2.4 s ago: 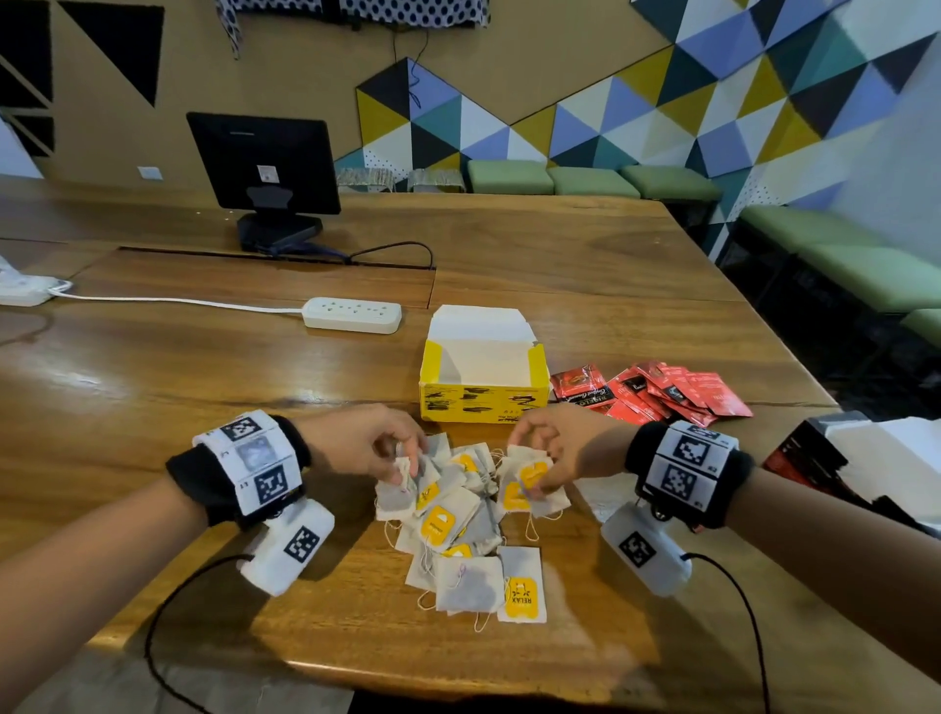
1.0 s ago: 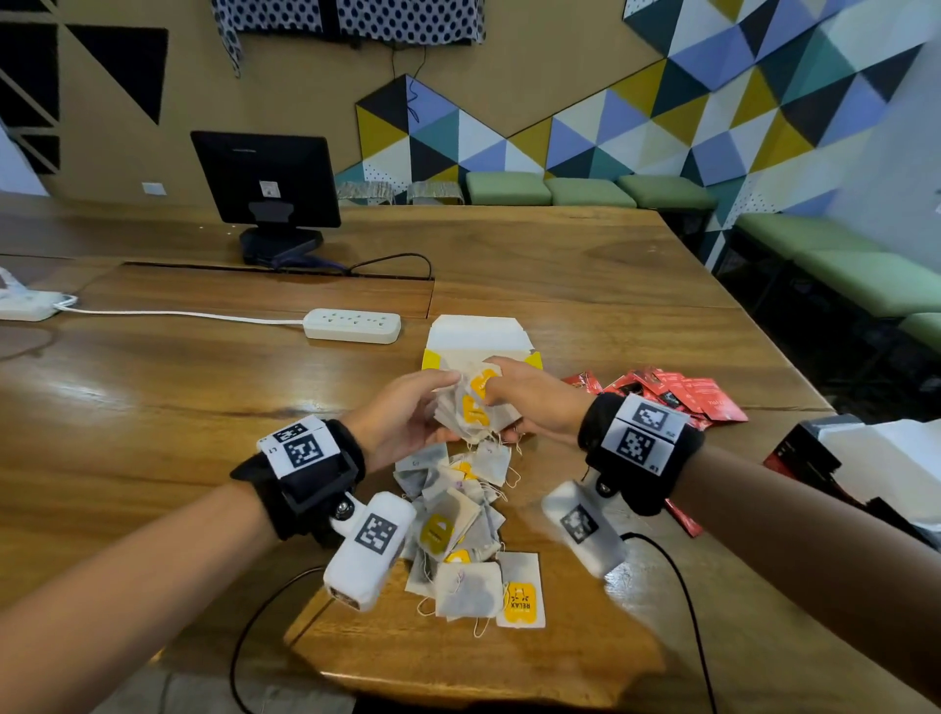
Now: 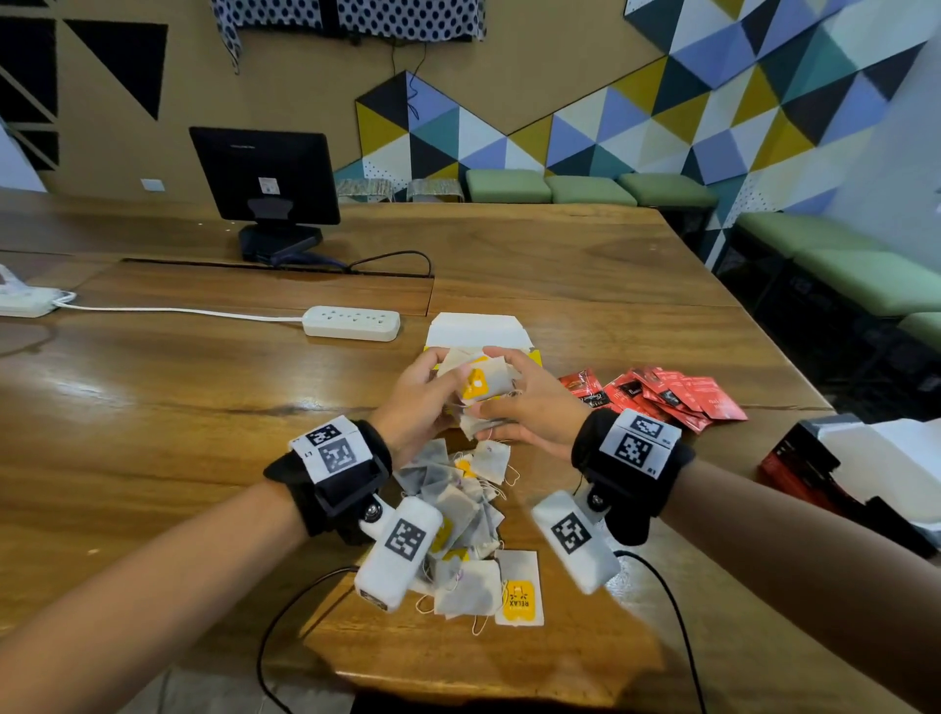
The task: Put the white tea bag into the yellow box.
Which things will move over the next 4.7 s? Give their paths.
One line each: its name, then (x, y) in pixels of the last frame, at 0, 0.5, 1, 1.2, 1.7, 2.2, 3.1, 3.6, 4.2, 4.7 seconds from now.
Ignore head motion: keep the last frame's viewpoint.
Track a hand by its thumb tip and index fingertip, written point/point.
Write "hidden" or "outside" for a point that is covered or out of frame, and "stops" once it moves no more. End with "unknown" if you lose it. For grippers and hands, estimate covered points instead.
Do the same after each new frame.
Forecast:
yellow tea box: (482, 347) (482, 347) (482, 347) (482, 347) (482, 347) (482, 347) (482, 347) (482, 347) (483, 382) (469, 379)
bunch of white tea bags: (478, 387) (479, 388) (478, 390) (476, 400) (485, 393) (476, 382) (478, 404) (490, 393) (499, 359) (472, 372)
left hand: (467, 363)/(476, 361) (476, 369)/(479, 353) (466, 374)/(468, 361) (448, 370)/(452, 366) (469, 383)/(492, 372) (495, 401)/(499, 382) (467, 443)/(498, 385) (492, 423)/(482, 325) (409, 399)/(448, 389) (456, 390)/(454, 380)
right hand: (470, 416)/(474, 353) (471, 419)/(470, 356) (469, 406)/(480, 371) (485, 421)/(488, 386) (487, 396)/(485, 376) (480, 371)/(478, 368) (483, 406)/(489, 388) (481, 415)/(471, 361) (497, 366)/(496, 332) (463, 395)/(458, 362)

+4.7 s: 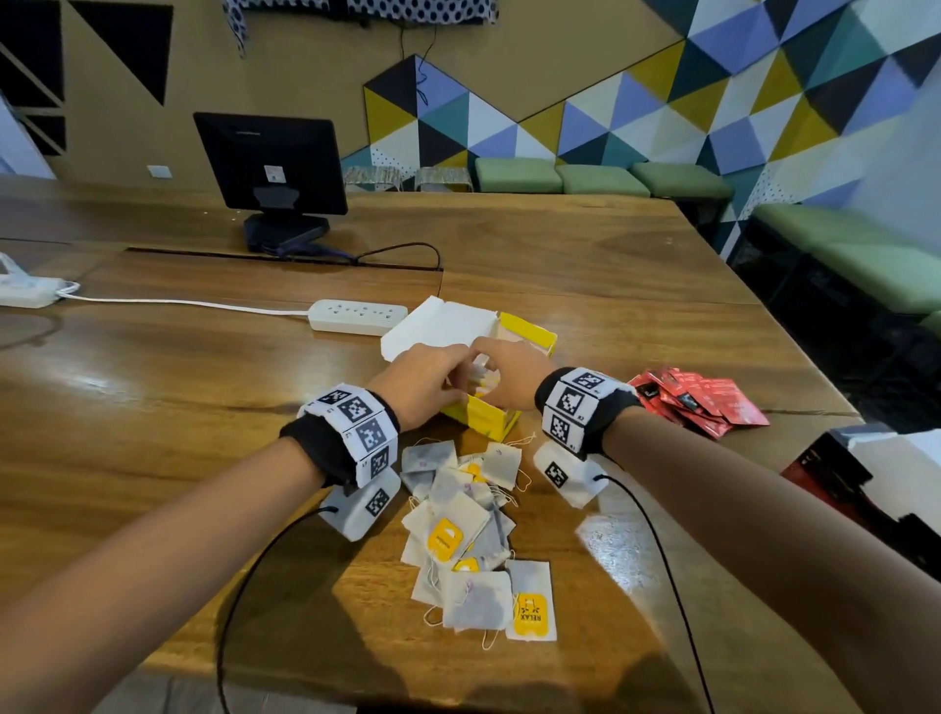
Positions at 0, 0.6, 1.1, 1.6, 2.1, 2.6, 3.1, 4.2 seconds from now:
yellow tea box: (482, 386) (502, 393) (502, 395) (502, 384) (509, 372) stops
bunch of white tea bags: (459, 489) (459, 489) (459, 489) (459, 489) (459, 489) (465, 487) (483, 494) (483, 501)
left hand: (467, 391)/(465, 381) (477, 418)/(496, 347) (492, 439)/(514, 375) (450, 392)/(508, 375) (430, 411)/(439, 401) (439, 458)/(431, 437) (469, 533)/(454, 514) (480, 576)/(486, 535)
right hand: (473, 395)/(468, 362) (487, 387)/(491, 388) (517, 387)/(509, 380) (528, 365)/(516, 364) (545, 425)/(508, 435) (512, 471)/(491, 458) (497, 454)/(506, 449) (497, 455)/(475, 454)

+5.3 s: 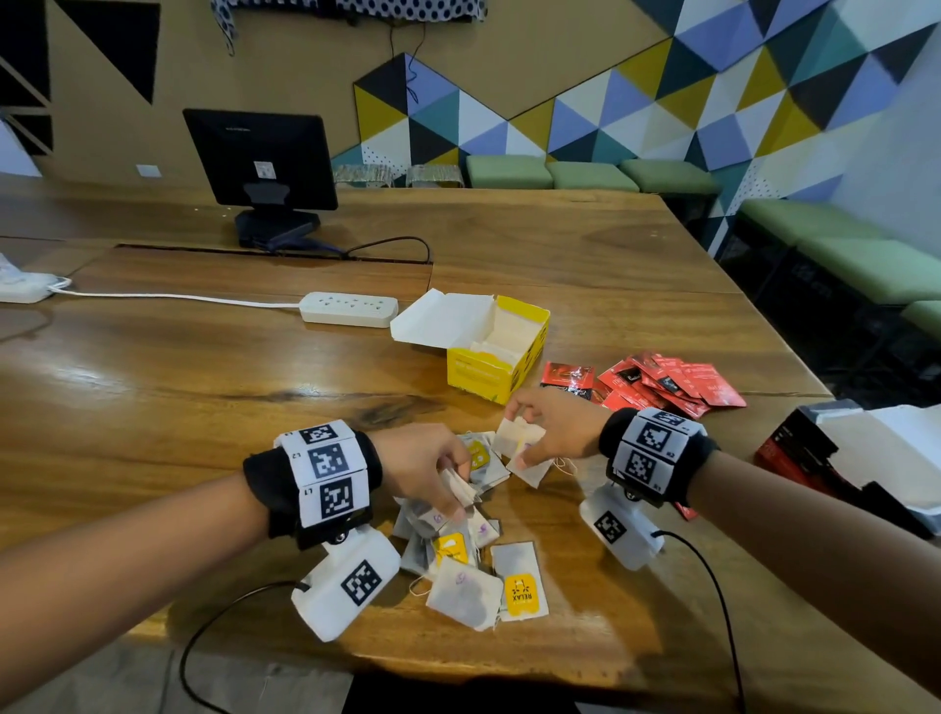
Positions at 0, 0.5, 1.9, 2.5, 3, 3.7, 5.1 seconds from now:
bunch of white tea bags: (487, 461) (466, 461) (444, 455) (470, 433) (457, 414) (470, 387) (471, 381)
left hand: (470, 515)/(463, 495) (459, 494)/(450, 482) (415, 487)/(421, 452) (429, 455)/(415, 437) (430, 431)/(424, 417) (477, 375)/(478, 379) (467, 358)/(473, 358)
right hand: (514, 464)/(501, 423) (475, 473)/(471, 427) (466, 457)/(457, 420) (500, 427)/(504, 420) (484, 415)/(483, 397) (480, 358)/(487, 368) (480, 354)/(465, 358)

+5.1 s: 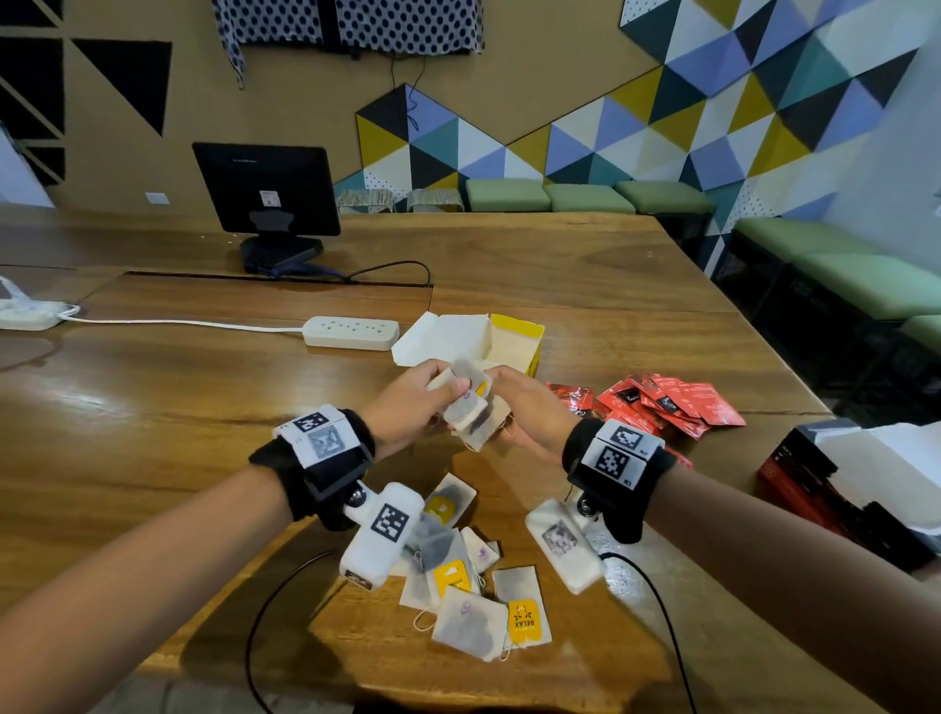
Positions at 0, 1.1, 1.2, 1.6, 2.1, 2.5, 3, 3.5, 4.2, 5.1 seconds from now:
yellow tea box: (493, 352) (493, 352) (493, 352) (493, 352) (499, 351) (498, 352) (495, 385) (477, 413) (480, 418) (489, 415)
bunch of white tea bags: (470, 403) (486, 405) (486, 398) (493, 396) (537, 310) (523, 324) (508, 341) (488, 379) (494, 391) (498, 386)
left hand: (466, 381)/(472, 381) (484, 376)/(466, 346) (485, 372)/(471, 345) (477, 377)/(477, 342) (509, 412)/(515, 344) (506, 421)/(510, 363) (494, 451)/(503, 397) (472, 459)/(487, 407) (481, 468)/(490, 393) (499, 482)/(504, 405)
right hand: (479, 377)/(464, 381) (491, 383)/(472, 371) (491, 395)/(472, 354) (494, 397)/(478, 348) (547, 329)/(548, 260) (535, 333)/(540, 274) (521, 350)/(508, 289) (487, 397)/(481, 351) (481, 390)/(484, 385) (507, 350)/(519, 375)

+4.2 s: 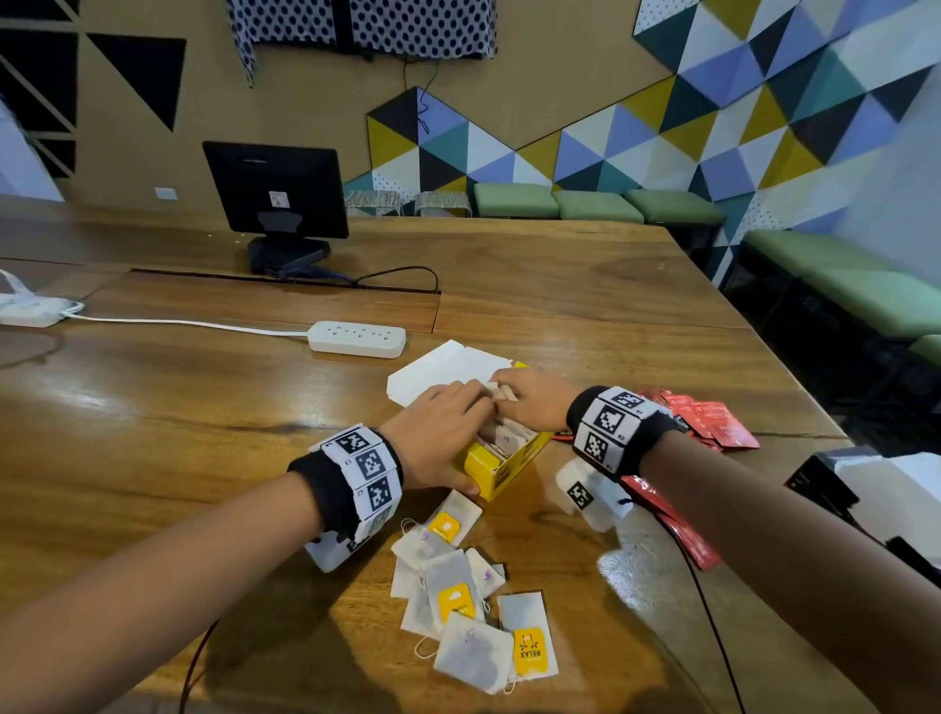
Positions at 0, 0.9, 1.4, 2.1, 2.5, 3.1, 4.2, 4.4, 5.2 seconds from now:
bunch of white tea bags: (503, 406) (507, 402) (515, 400) (510, 408) (507, 413) (504, 434) stops
bunch of white tea bags: (465, 598) (465, 598) (465, 598) (465, 598) (465, 598) (465, 598) (488, 583) stops
left hand: (487, 486)/(498, 408) (506, 501)/(512, 421) (512, 497)/(527, 406) (514, 491)/(519, 419) (479, 473)/(494, 413) (440, 499)/(448, 433) (466, 601)/(502, 540) (473, 586)/(488, 552) (477, 574)/(465, 549)
right hand: (489, 404)/(492, 399) (517, 364)/(529, 390) (527, 368)/(533, 387) (504, 396)/(514, 416) (525, 386)/(508, 391) (514, 500)/(498, 460) (529, 564)/(511, 527) (526, 573)/(506, 534) (523, 603)/(512, 582)

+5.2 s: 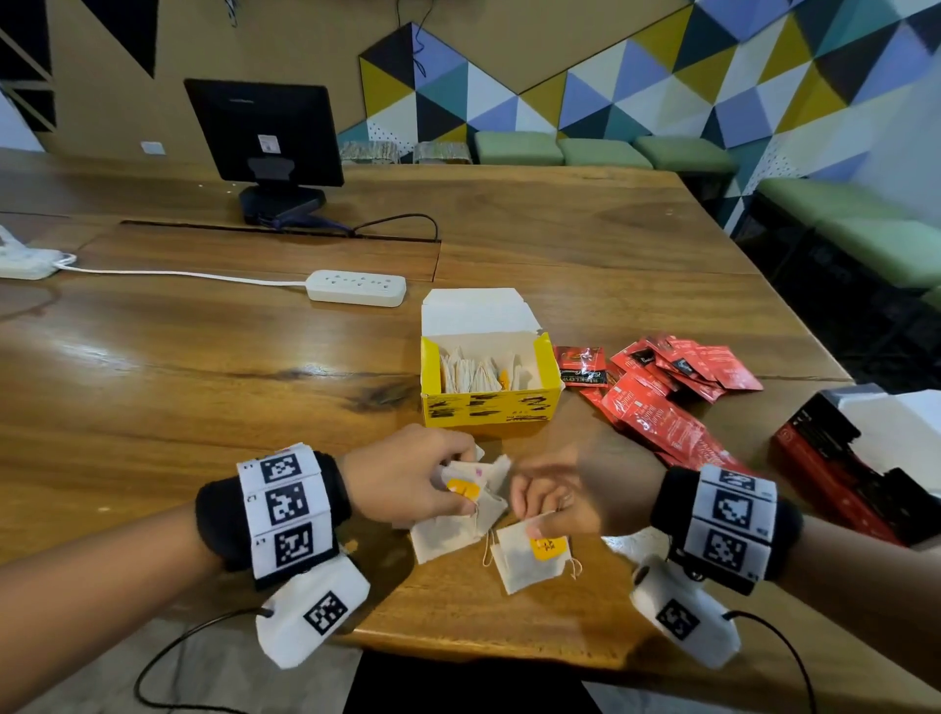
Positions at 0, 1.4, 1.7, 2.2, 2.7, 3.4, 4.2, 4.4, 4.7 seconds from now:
bunch of white tea bags: (490, 521) (452, 502) (455, 503) (477, 479) (467, 490) (461, 487) (469, 506) (459, 515) (454, 520)
left hand: (480, 506)/(468, 483) (450, 547)/(468, 494) (445, 548)/(464, 507) (430, 502)/(434, 476) (435, 503)/(445, 475) (440, 514)/(461, 474) (438, 529)/(471, 502) (435, 516)/(476, 465) (432, 515)/(471, 473)
right hand: (525, 532)/(515, 513) (458, 481)/(429, 442) (476, 478)/(471, 442) (537, 486)/(537, 446) (498, 507)/(488, 473) (480, 477)/(474, 440) (478, 504)/(470, 457) (461, 524)/(460, 476) (453, 518)/(458, 482)

